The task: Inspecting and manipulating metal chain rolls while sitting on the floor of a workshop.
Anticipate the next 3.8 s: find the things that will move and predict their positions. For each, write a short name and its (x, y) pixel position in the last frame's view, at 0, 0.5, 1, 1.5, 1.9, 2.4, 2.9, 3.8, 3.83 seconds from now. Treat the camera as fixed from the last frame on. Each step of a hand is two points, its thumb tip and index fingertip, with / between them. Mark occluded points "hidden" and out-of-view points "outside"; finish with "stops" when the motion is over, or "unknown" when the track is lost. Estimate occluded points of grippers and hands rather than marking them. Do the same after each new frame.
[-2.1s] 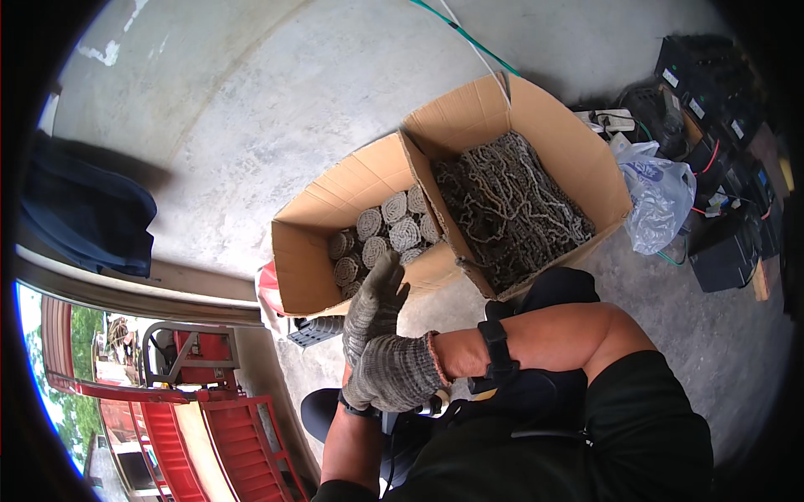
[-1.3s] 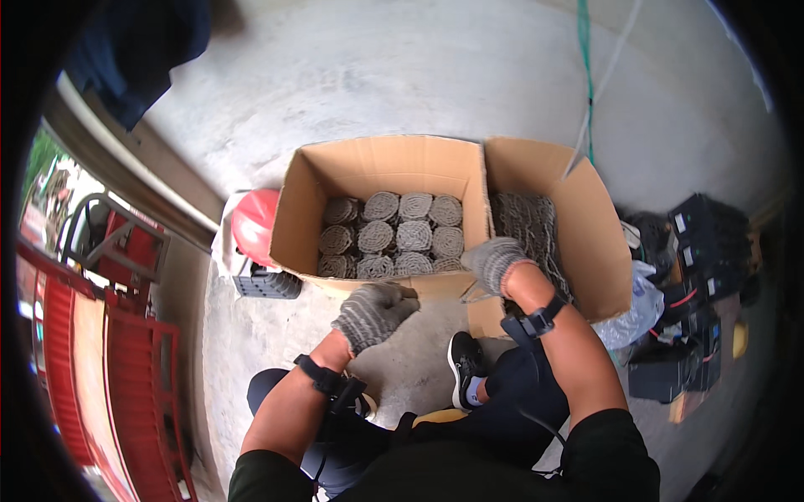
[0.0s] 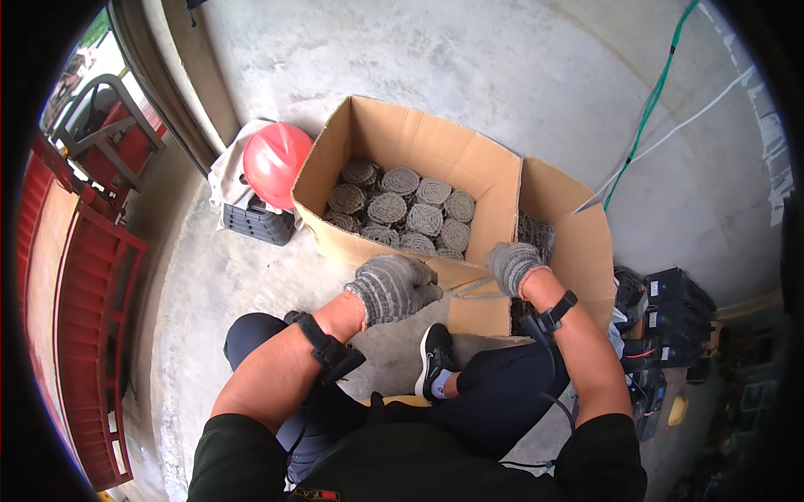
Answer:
metal roller chain: (475, 289) (480, 288) (486, 289) (489, 292) (483, 289) (512, 281) (443, 260) (430, 265) (430, 265)
left hand: (436, 295)/(428, 283) (442, 293)/(436, 279) (448, 291)/(439, 279) (447, 292)/(433, 284) (444, 289)/(437, 274) (436, 277)/(437, 253) (421, 284)/(425, 271) (424, 266)/(426, 238) (424, 265)/(425, 238)
right hand: (507, 273)/(501, 266) (501, 272)/(493, 264) (499, 261)/(498, 261) (491, 267)/(487, 264) (499, 279)/(499, 276) (536, 263)/(530, 250) (460, 272)/(443, 248) (439, 285)/(433, 267) (439, 285)/(433, 268)

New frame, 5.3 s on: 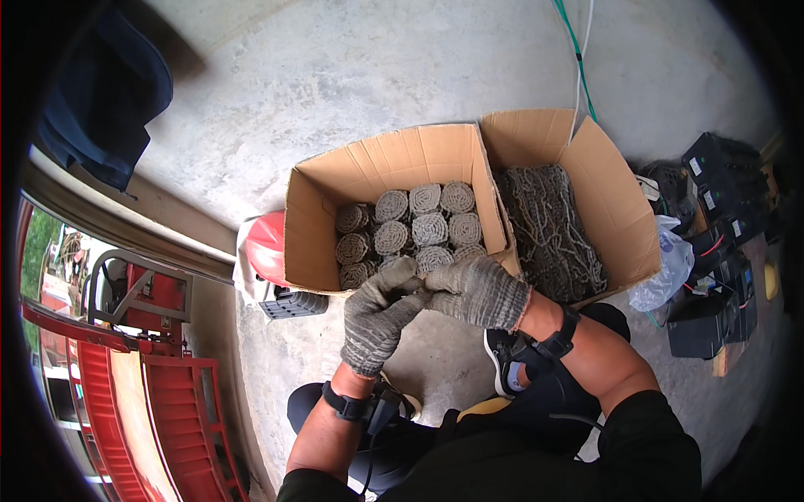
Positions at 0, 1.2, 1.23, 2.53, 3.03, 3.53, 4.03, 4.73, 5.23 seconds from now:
left hand: (418, 298)/(410, 269) (410, 299)/(409, 264) (411, 299)/(411, 263) (427, 296)/(419, 266) (428, 297)/(409, 260) (428, 296)/(414, 257) (427, 301)/(411, 256) stops
right hand: (432, 303)/(429, 288) (418, 302)/(418, 306) (416, 300)/(418, 307) (427, 297)/(425, 286) (433, 292)/(420, 276) (431, 288)/(414, 273) (423, 287)/(420, 283) (426, 287)/(419, 270) (421, 303)/(409, 279)

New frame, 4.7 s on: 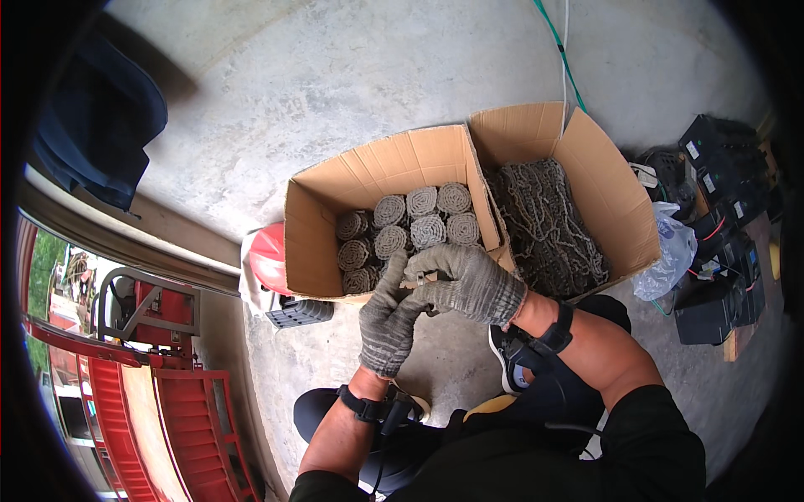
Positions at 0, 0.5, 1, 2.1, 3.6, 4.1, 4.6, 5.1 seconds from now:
metal roller chain: (416, 282) (414, 292) (398, 280) (410, 282) (409, 292) (405, 289) (393, 285) (393, 288)
left hand: (425, 296)/(398, 257) (413, 297)/(402, 259) (404, 301)/(383, 252) (419, 304)/(397, 260) (410, 304)/(420, 282) (406, 305)/(407, 266) (397, 306)/(384, 256) (414, 311)/(380, 256)
right hand: (421, 291)/(414, 274) (417, 307)/(404, 284) (418, 289)/(405, 258) (413, 301)/(412, 299) (418, 299)/(411, 277) (415, 301)/(405, 263) (409, 306)/(404, 289) (411, 304)/(407, 311)

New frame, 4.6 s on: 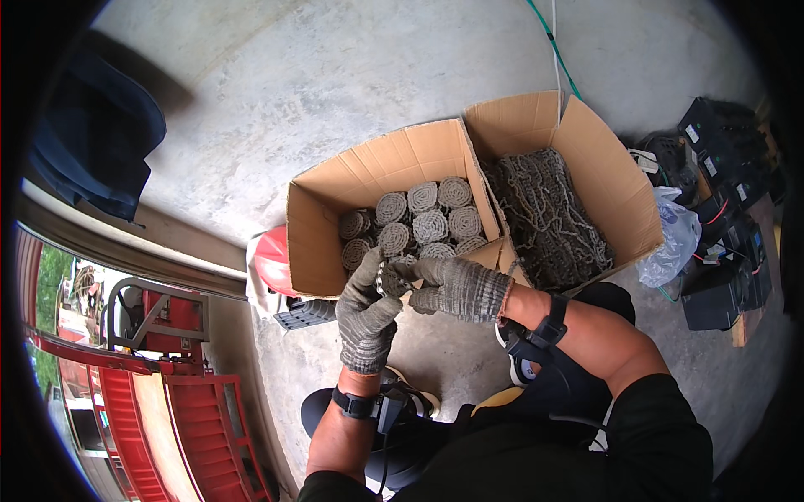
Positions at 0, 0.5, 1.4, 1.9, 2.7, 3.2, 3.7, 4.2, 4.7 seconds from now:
metal roller chain: (393, 280) (392, 283) (404, 276) (412, 278) (401, 283) (394, 283) (396, 284) (398, 297) (381, 286)
left hand: (396, 300)/(383, 252) (414, 304)/(378, 252) (424, 301)/(384, 256) (402, 284)/(401, 281) (392, 290)/(394, 288) (377, 287)/(383, 279) (386, 295)/(385, 276) (395, 308)/(391, 299) (377, 294)/(378, 287)
right hand: (410, 301)/(405, 284) (411, 298)/(408, 305) (412, 302)/(414, 288) (421, 294)/(418, 263) (414, 293)/(402, 277) (400, 296)/(393, 292) (405, 291)/(405, 282) (416, 306)/(411, 295) (399, 294)/(396, 280)

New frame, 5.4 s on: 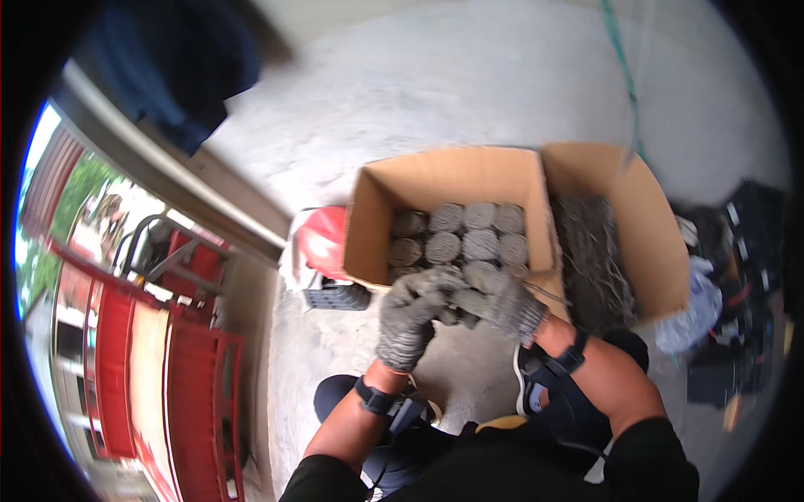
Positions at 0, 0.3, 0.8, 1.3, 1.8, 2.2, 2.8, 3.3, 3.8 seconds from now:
metal roller chain: (450, 296) (471, 296) (475, 307) (454, 293) (448, 290) (452, 283) (454, 287) (459, 305) (452, 296)
left hand: (444, 298)/(455, 295) (470, 306)/(465, 294) (472, 321)/(465, 312) (451, 308)/(446, 307) (446, 288)/(448, 294) (447, 287)/(457, 289) (462, 299)/(466, 288) (463, 313)/(465, 309) (443, 288)/(445, 285)
right hand: (453, 298)/(456, 301) (477, 310)/(477, 306) (484, 316)/(481, 303) (485, 315)/(485, 298) (466, 313)/(461, 311) (460, 299)/(449, 295) (468, 303)/(467, 296) (470, 317)/(465, 303) (474, 309)/(475, 297)

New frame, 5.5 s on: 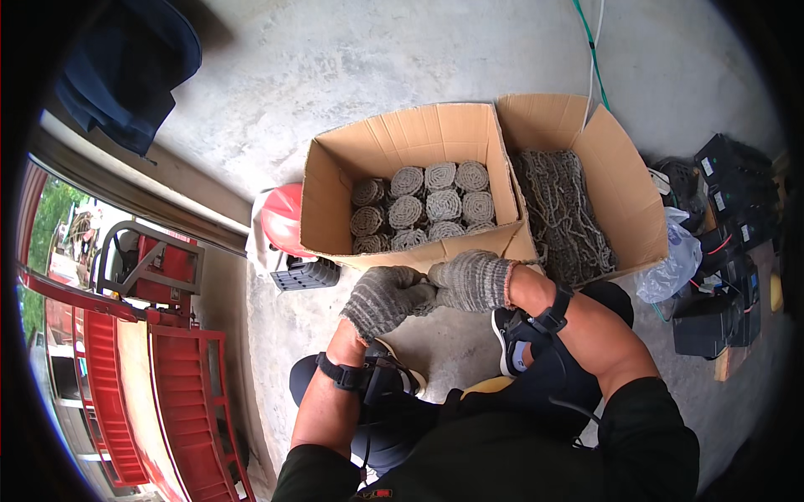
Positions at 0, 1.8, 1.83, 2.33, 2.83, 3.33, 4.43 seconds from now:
metal roller chain: (426, 289) (408, 251) (409, 250) (418, 257) (429, 288) (430, 277) (419, 256)
left hand: (426, 293)/(426, 292) (386, 241)/(397, 255) (387, 241)/(398, 256) (400, 250)/(407, 256) (426, 277)/(426, 283) (426, 266)/(425, 275) (397, 239)/(414, 250)
right hand: (437, 300)/(444, 285) (417, 268)/(422, 264) (415, 269)/(420, 264) (424, 274)/(428, 269) (441, 267)/(448, 269) (446, 245)/(445, 233) (427, 278)/(416, 267)

